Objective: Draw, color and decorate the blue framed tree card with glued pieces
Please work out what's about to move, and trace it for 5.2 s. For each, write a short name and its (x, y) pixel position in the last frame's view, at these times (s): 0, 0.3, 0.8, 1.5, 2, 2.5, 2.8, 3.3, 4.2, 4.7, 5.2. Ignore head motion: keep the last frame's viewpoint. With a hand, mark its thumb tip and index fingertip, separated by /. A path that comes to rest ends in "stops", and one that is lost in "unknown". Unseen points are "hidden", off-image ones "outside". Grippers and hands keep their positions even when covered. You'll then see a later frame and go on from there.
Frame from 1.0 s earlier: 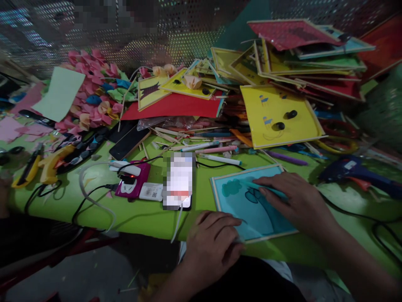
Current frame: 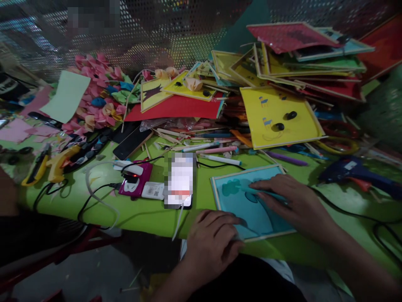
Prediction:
teal marker: (265, 194) (281, 177) (286, 170) (292, 169) (288, 166) (289, 176) (273, 201) (268, 218) (261, 249) (228, 284) (229, 284)
left hand: (244, 242)/(239, 236) (245, 241)/(240, 238) (244, 241)/(240, 239) (238, 238)/(236, 225) (233, 235)/(227, 223) (229, 223)/(228, 211) (226, 219)/(224, 206) (236, 227)/(228, 212) (233, 270)/(225, 238) (190, 286)/(192, 268) (192, 287)/(194, 266)
right hand: (261, 193)/(252, 187) (285, 180)/(275, 173) (293, 174)/(282, 165) (302, 167)/(291, 166) (295, 165)/(287, 164) (297, 177)/(286, 170) (289, 211)/(279, 197) (275, 225)/(265, 209) (283, 228)/(251, 221) (192, 205)/(194, 203) (216, 215)/(210, 213)

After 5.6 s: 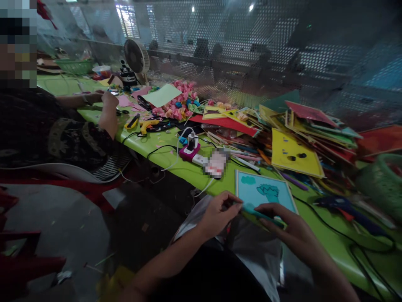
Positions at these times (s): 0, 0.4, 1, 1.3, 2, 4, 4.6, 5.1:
teal marker: (261, 216) (292, 211) (301, 214) (291, 209) (271, 215) hidden (235, 148) (235, 148)
dark blue marker: hidden hidden hidden hidden hidden hidden (294, 169) (314, 200)
left hand: (241, 205)/(241, 204) (240, 205)/(249, 195) (238, 203)/(245, 202) (236, 203)/(242, 204) (259, 215)/(271, 203) unknown
right hand: (261, 218)/(256, 211) (303, 220)/(300, 215) (316, 223)/(309, 218) (314, 222)/(304, 216) (291, 226)/(288, 221) (303, 228)/(293, 223) (322, 214)/(310, 200) (326, 194)/(311, 197)

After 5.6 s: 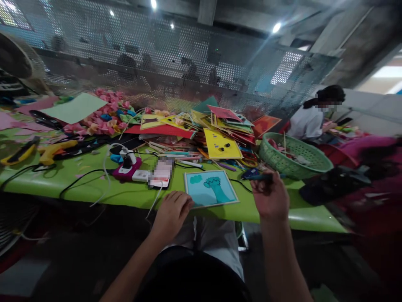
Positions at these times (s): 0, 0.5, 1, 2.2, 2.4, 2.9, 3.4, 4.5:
dark blue marker: (259, 178) (238, 186) (216, 187) (214, 190) stops
left hand: (191, 202)/(191, 205) (192, 212)/(194, 213) stops
right hand: (274, 173)/(264, 174) (246, 180)/(243, 183) (210, 185)/(209, 185) (206, 188)/(209, 188) (208, 188)/(208, 188) (205, 188)/(210, 189) stops

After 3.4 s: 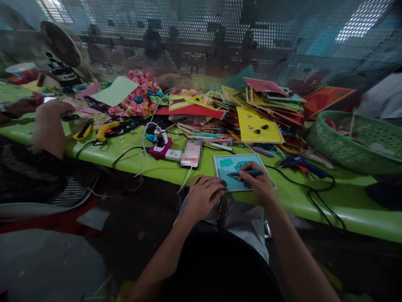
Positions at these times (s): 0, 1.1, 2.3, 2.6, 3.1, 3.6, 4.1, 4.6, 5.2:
dark blue marker: (246, 174) (246, 173) (245, 172) (244, 172) (246, 170) (249, 173) (248, 174) (255, 168) (246, 167)
right hand: (238, 170)/(242, 172) (238, 170)/(242, 174) (236, 170)/(241, 174) (236, 169)/(241, 173) (238, 166)/(243, 172) (241, 169)/(245, 175) (240, 171)/(244, 176) (247, 166)/(248, 167) (236, 166)/(239, 168)

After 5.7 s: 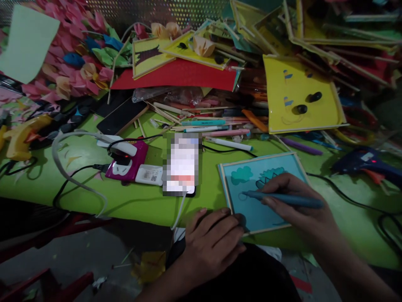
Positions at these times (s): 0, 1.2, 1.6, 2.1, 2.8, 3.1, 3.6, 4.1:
dark blue marker: (283, 199) (280, 200) (279, 200) (279, 199) (275, 201) (277, 201) (286, 197) (284, 197)
right hand: (263, 195)/(268, 194) (258, 197)/(264, 195) (259, 197)/(264, 195) (258, 197)/(264, 195) (256, 198)/(260, 196) (258, 199)/(262, 197) (266, 194)/(272, 194) (262, 192)/(271, 195)

